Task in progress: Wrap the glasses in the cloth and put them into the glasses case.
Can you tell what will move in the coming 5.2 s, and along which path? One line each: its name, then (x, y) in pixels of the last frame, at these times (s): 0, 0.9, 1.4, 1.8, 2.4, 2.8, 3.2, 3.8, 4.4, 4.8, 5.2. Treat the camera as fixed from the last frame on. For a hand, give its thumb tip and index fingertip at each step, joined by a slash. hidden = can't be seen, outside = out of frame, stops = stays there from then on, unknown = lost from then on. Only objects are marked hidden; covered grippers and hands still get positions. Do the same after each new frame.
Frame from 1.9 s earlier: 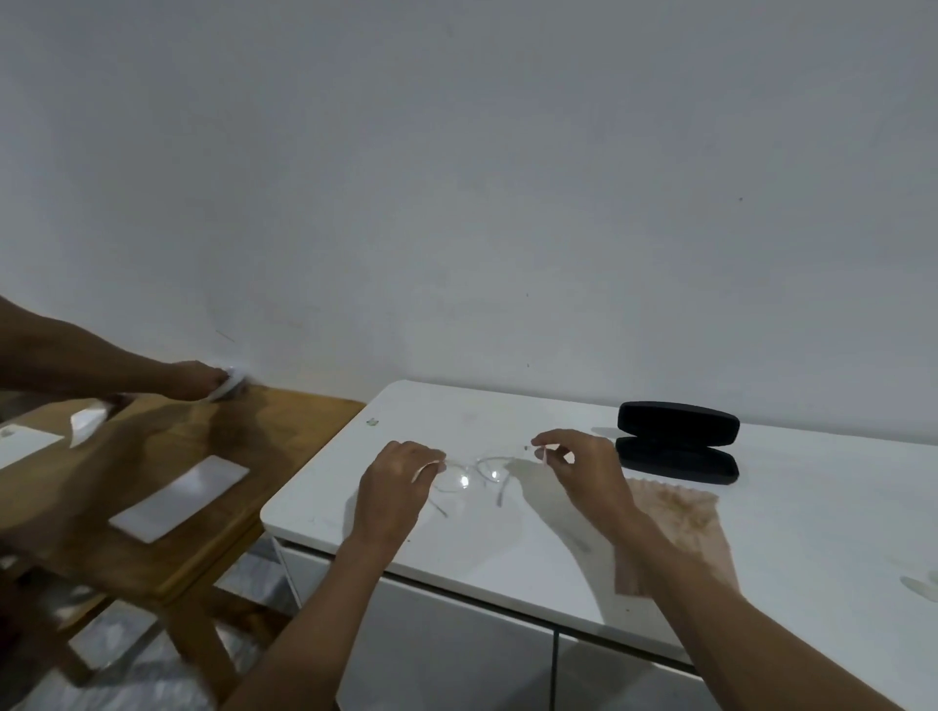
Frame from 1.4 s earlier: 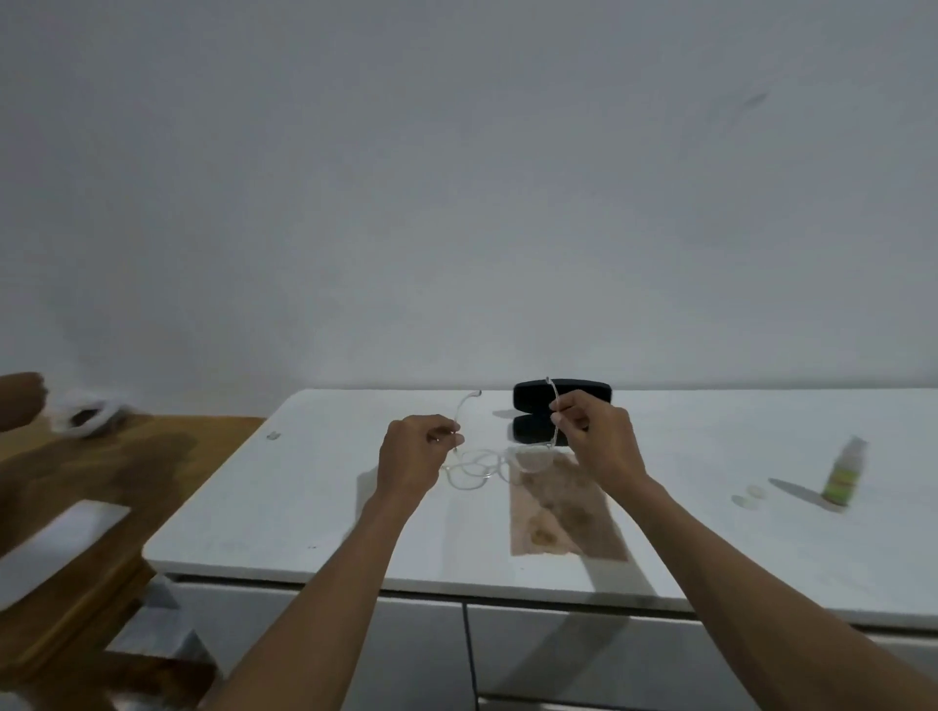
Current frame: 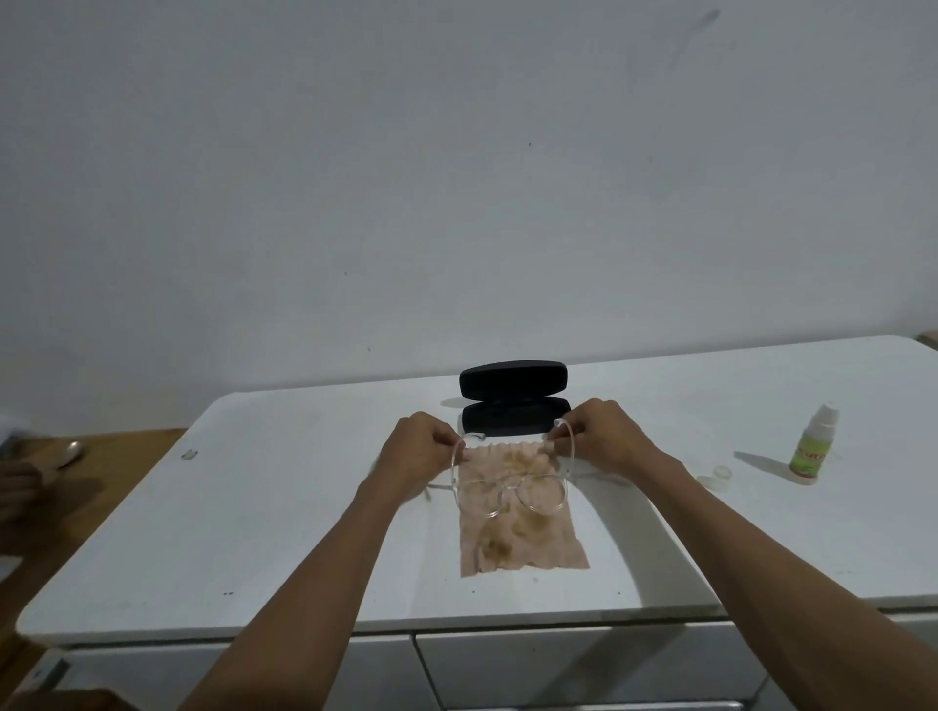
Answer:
left hand: (473, 455)/(465, 454) (440, 468)/(465, 473) (415, 476)/(442, 468) (455, 547)/(461, 534) (466, 553)/(468, 553) (462, 492)/(459, 496) (461, 485)/(451, 498) (450, 476)/(454, 467) (458, 471)/(474, 459) (461, 475)/(480, 464) (476, 483)/(475, 453)
right hand: (542, 451)/(551, 451) (573, 449)/(553, 464) (578, 445)/(561, 462) (599, 500)/(588, 504) (572, 551)/(569, 548) (564, 471)/(559, 475) (558, 466)/(556, 457) (568, 459)/(577, 435) (572, 444)/(567, 440) (534, 456)/(524, 452) (524, 474)/(521, 442)

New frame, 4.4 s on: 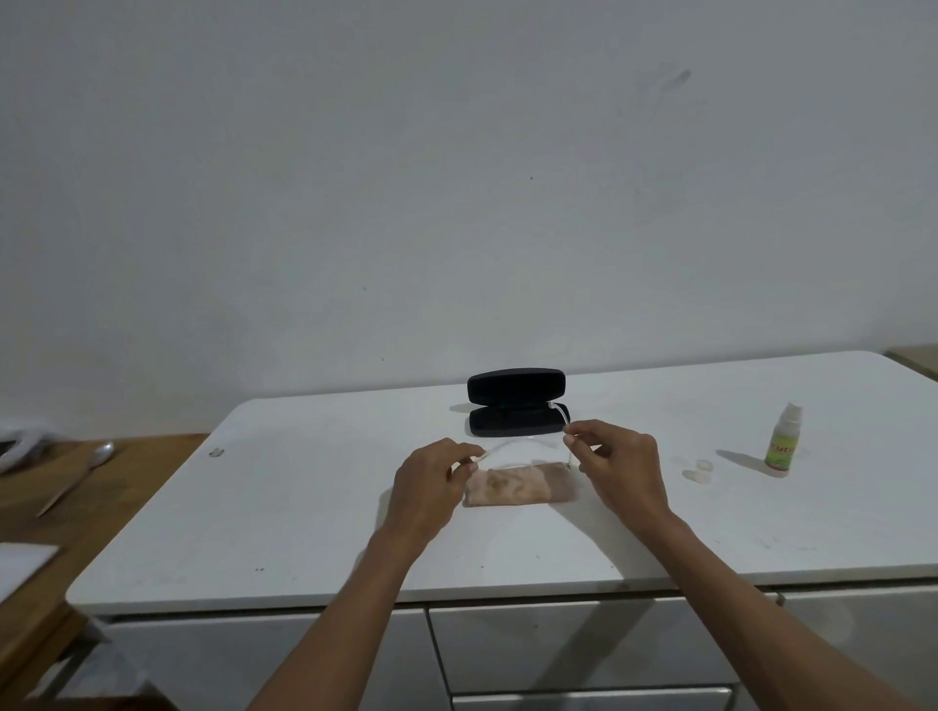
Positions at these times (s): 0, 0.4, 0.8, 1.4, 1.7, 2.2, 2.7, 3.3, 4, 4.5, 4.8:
clear-framed glasses: (519, 479) (515, 478) (514, 479) (511, 481) (510, 480) (518, 438) (518, 405) stops
stained beige cloth: (519, 485) (519, 485) (513, 488) (511, 488) (511, 487) (517, 442) (516, 409) stops
left hand: (468, 464)/(482, 454) (470, 469)/(487, 459) (485, 471)/(484, 446) (495, 507)/(492, 463) (493, 502)/(494, 460) (496, 456)/(499, 418) (497, 422)/(501, 388) (489, 418)/(498, 396) (492, 413)/(494, 399) (485, 406)/(485, 394) (476, 363)/(472, 365)
right hand: (570, 439)/(566, 435) (536, 450)/(527, 447) (527, 466)/(524, 438) (541, 496)/(538, 464) (542, 495)/(542, 469) (548, 453)/(540, 425) (540, 419)/(536, 387) (538, 413)/(532, 386) (542, 407)/(537, 402) (552, 394)/(550, 391) (549, 354)/(549, 358)

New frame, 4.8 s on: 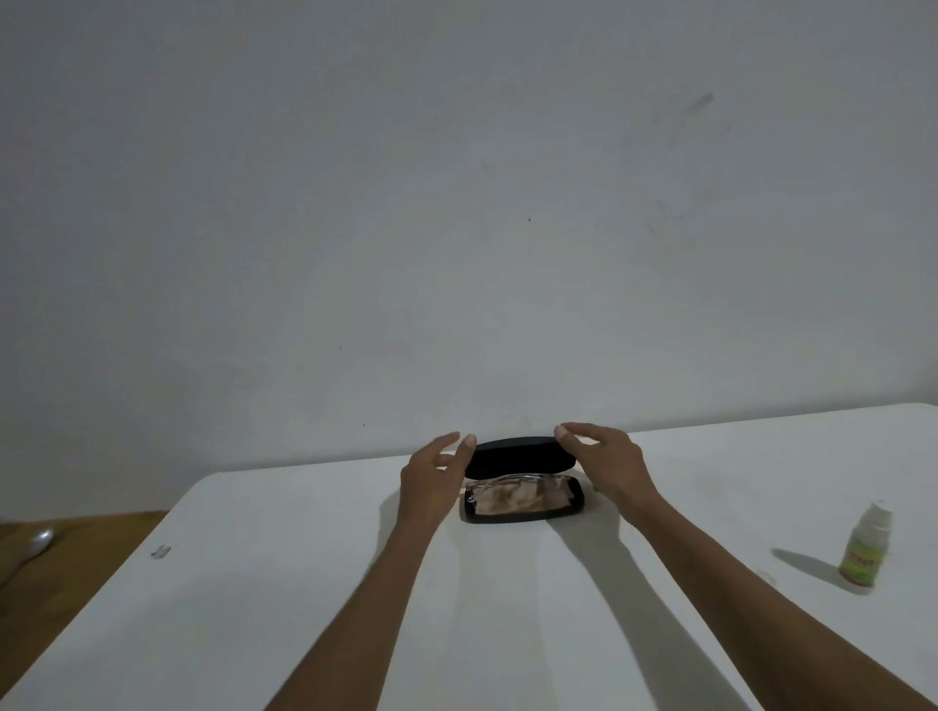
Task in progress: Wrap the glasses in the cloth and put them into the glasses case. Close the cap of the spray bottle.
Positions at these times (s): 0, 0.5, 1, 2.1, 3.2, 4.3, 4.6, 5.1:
black glasses case: (520, 478) (521, 484) (521, 493) (502, 445) stops
small clear bottle cap: (764, 579) (764, 579) (764, 579) (764, 579) (764, 579) (871, 493) (866, 496) (872, 507)
left hand: (470, 437)/(465, 437) (478, 458)/(480, 459) (479, 508)/(477, 482) (474, 469)/(468, 437) (781, 615)/(793, 563) (874, 511)/(896, 485) (877, 515)/(888, 489) (879, 519)/(897, 500)
right hand: (557, 426)/(557, 427) (556, 449)/(560, 455) (567, 496)/(559, 478) (533, 459)/(537, 443) (859, 513)/(887, 470) (862, 553)/(863, 520) stops

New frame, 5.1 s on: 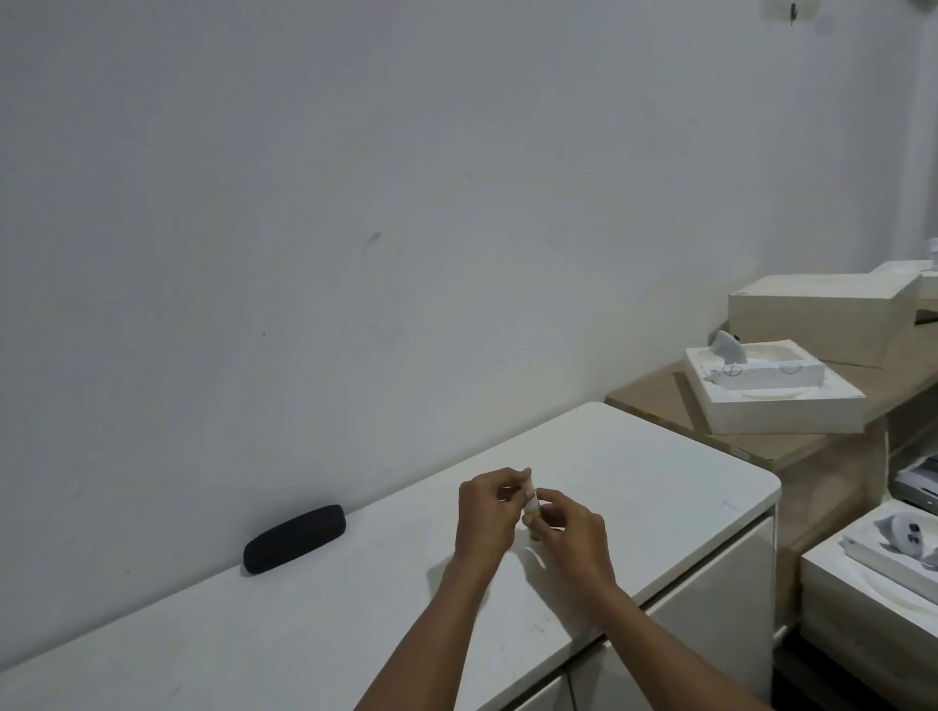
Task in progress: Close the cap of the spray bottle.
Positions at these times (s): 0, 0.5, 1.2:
small spray bottle with green label: (533, 516) (489, 512) (376, 490)
small clear bottle cap: (528, 485) (484, 485) (372, 468)
left hand: (527, 492)/(532, 476) (409, 551)/(382, 526) (338, 571)/(302, 561)
right hand: (528, 519)/(526, 498) (483, 522)/(482, 508) (369, 494)/(372, 484)

